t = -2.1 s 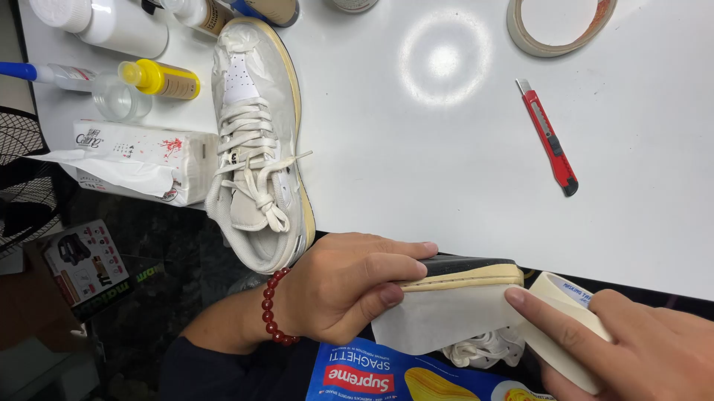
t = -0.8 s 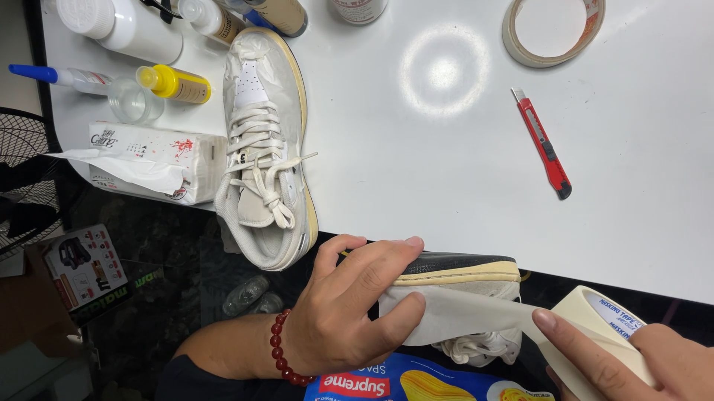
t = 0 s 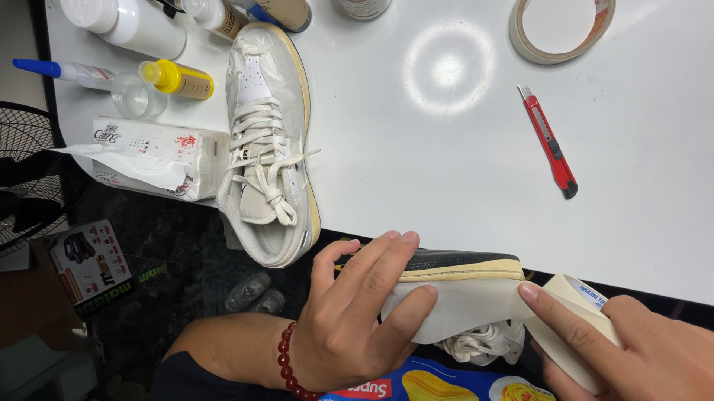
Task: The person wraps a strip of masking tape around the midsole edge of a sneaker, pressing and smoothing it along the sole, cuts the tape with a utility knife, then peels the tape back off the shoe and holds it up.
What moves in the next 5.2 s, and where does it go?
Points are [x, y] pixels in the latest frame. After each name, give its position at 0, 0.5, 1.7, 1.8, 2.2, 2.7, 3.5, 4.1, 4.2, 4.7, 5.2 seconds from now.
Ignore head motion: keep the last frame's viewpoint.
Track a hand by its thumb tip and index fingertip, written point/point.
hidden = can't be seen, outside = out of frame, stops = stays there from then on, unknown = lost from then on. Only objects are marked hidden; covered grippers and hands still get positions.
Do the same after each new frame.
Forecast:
white sneaker with cream midsole and black sole: [457, 301] [458, 295] [470, 299] [470, 299] [466, 294] [471, 296] [471, 293] [474, 292] stops
wide roll of cream masking tape: [573, 327] [564, 326] [606, 336] [599, 327] [561, 313] [547, 320] [543, 318] [536, 316] [535, 317] stops
left hand: [428, 306]/[428, 283] [458, 316]/[436, 264] [432, 299]/[431, 283] [433, 299]/[432, 280] [455, 311]/[433, 269] [448, 303]/[451, 271] [455, 314]/[457, 267] [453, 302]/[465, 271] [454, 305]/[466, 269] [458, 314]/[463, 270] [452, 305]/[470, 263]
right hand: [553, 362]/[526, 289] [542, 364]/[516, 290] [557, 374]/[528, 315] [551, 362]/[523, 297] [538, 350]/[517, 280] [526, 360]/[511, 282] [521, 356]/[506, 279] [519, 353]/[503, 279] [518, 352]/[503, 278] [512, 347]/[489, 272] [508, 345]/[489, 268]

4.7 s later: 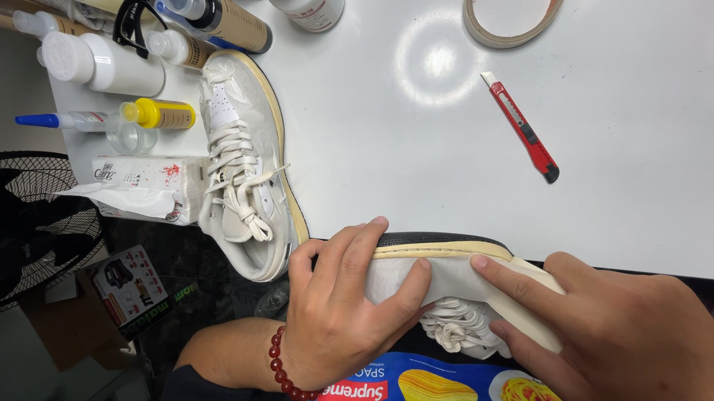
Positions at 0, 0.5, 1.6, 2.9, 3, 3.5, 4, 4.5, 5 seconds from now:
white sneaker with cream midsole and black sole: [446, 285] [448, 281] [457, 275] [465, 273] [465, 272] [472, 276] [474, 277] [475, 283] [479, 282]
wide roll of cream masking tape: [529, 303] [525, 302] [514, 302] [513, 303] [519, 306] [517, 310] [526, 310] [533, 309] [528, 305]
left hand: [434, 306]/[427, 261] [428, 297]/[436, 252] [430, 294]/[448, 242] [464, 315]/[463, 235] [465, 315]/[459, 235] [470, 320]/[455, 245] [474, 313]/[460, 242] [476, 309]/[466, 242] [471, 307]/[462, 254]
right hand: [507, 335]/[479, 259] [503, 334]/[479, 254] [493, 332]/[478, 257] [490, 346]/[480, 258] [492, 348]/[484, 260] [511, 356]/[490, 280] [521, 348]/[485, 269] [519, 341]/[489, 266] [511, 339]/[484, 263]

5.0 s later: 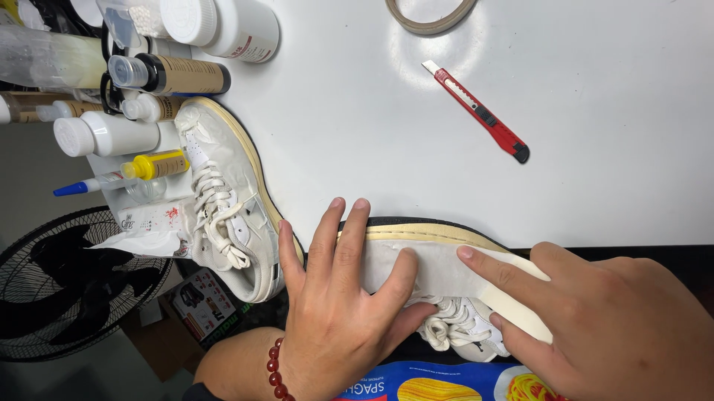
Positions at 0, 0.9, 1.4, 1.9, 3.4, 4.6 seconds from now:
white sneaker with cream midsole and black sole: [435, 283] [439, 280] [443, 278] [444, 284] [427, 274] [453, 288]
wide roll of cream masking tape: [520, 296] [517, 296] [515, 299] [515, 299] [508, 303] [550, 303]
left hand: [434, 310]/[409, 257] [440, 308]/[419, 250] [438, 308]/[437, 244] [448, 328]/[430, 258] [471, 327]/[458, 252] [439, 325]/[445, 253]
right hand: [502, 336]/[471, 256] [507, 337]/[474, 261] [505, 341]/[472, 260] [505, 339]/[470, 261] [494, 337]/[470, 260] [543, 337]/[503, 263]

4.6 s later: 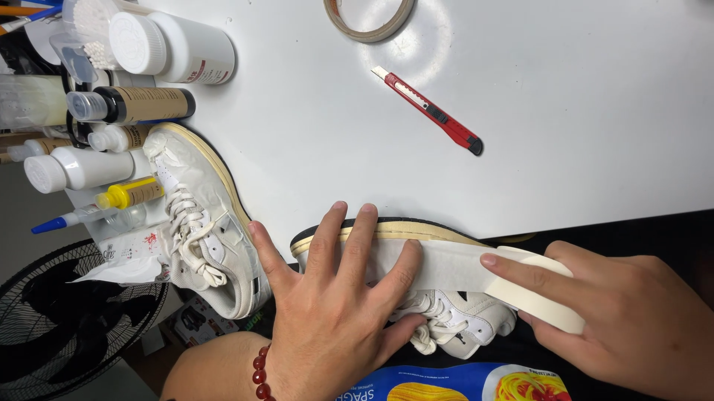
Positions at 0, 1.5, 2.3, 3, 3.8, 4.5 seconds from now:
white sneaker with cream midsole and black sole: [428, 283] [432, 290] [406, 316] [440, 339] [452, 341] [447, 342]
wide roll of cream masking tape: [535, 290] [558, 307] [569, 281] [629, 330] [665, 280] outside
left hand: [421, 322]/[415, 249] [421, 336]/[431, 255] [367, 297]/[382, 259] [386, 346]/[425, 292] [401, 345]/[435, 298] outside/[397, 328]
right hand: [533, 325]/[485, 254] [624, 312]/[581, 244] [578, 339]/[558, 291] [664, 385]/[653, 286] outside/[678, 254] outside

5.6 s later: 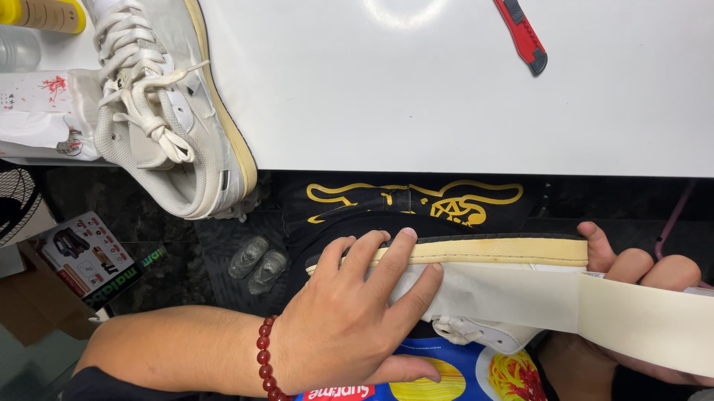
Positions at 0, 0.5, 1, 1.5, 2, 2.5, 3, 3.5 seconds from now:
wide roll of cream masking tape: [652, 325] [654, 317] [656, 310] [658, 302] [648, 296] [658, 307] [650, 319] [644, 325]
left hand: [436, 383]/[432, 266] [441, 385]/[444, 266] [440, 393]/[450, 275] [436, 387]/[448, 274] [439, 392]/[449, 282] [438, 389]/[448, 279] [448, 384]/[461, 274] [437, 385]/[452, 288]

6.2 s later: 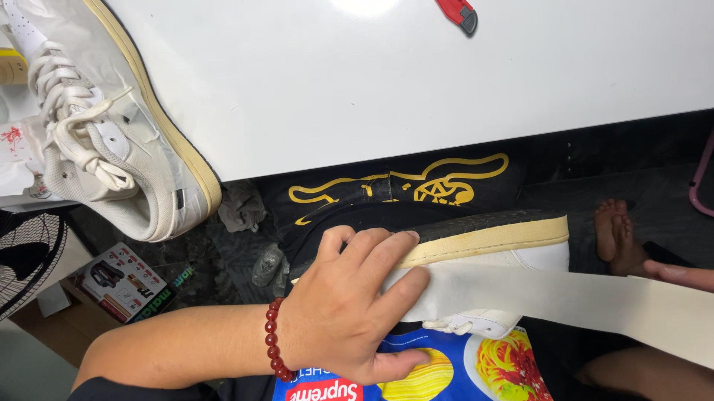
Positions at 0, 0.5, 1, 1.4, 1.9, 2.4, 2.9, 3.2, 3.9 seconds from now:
white sneaker with cream midsole and black sole: [462, 276] [460, 277] [453, 287] [428, 291] [375, 235] [437, 228] [484, 200] [485, 206] [489, 154]
wide roll of cream masking tape: hidden hidden [648, 250] [696, 221] outside outside outside outside outside
left hand: [427, 363]/[420, 270] [429, 368]/[431, 265] [421, 355]/[431, 245] [398, 289]/[413, 242] [323, 279]/[360, 158] [379, 291]/[380, 159] [440, 183]/[418, 144] outside outside

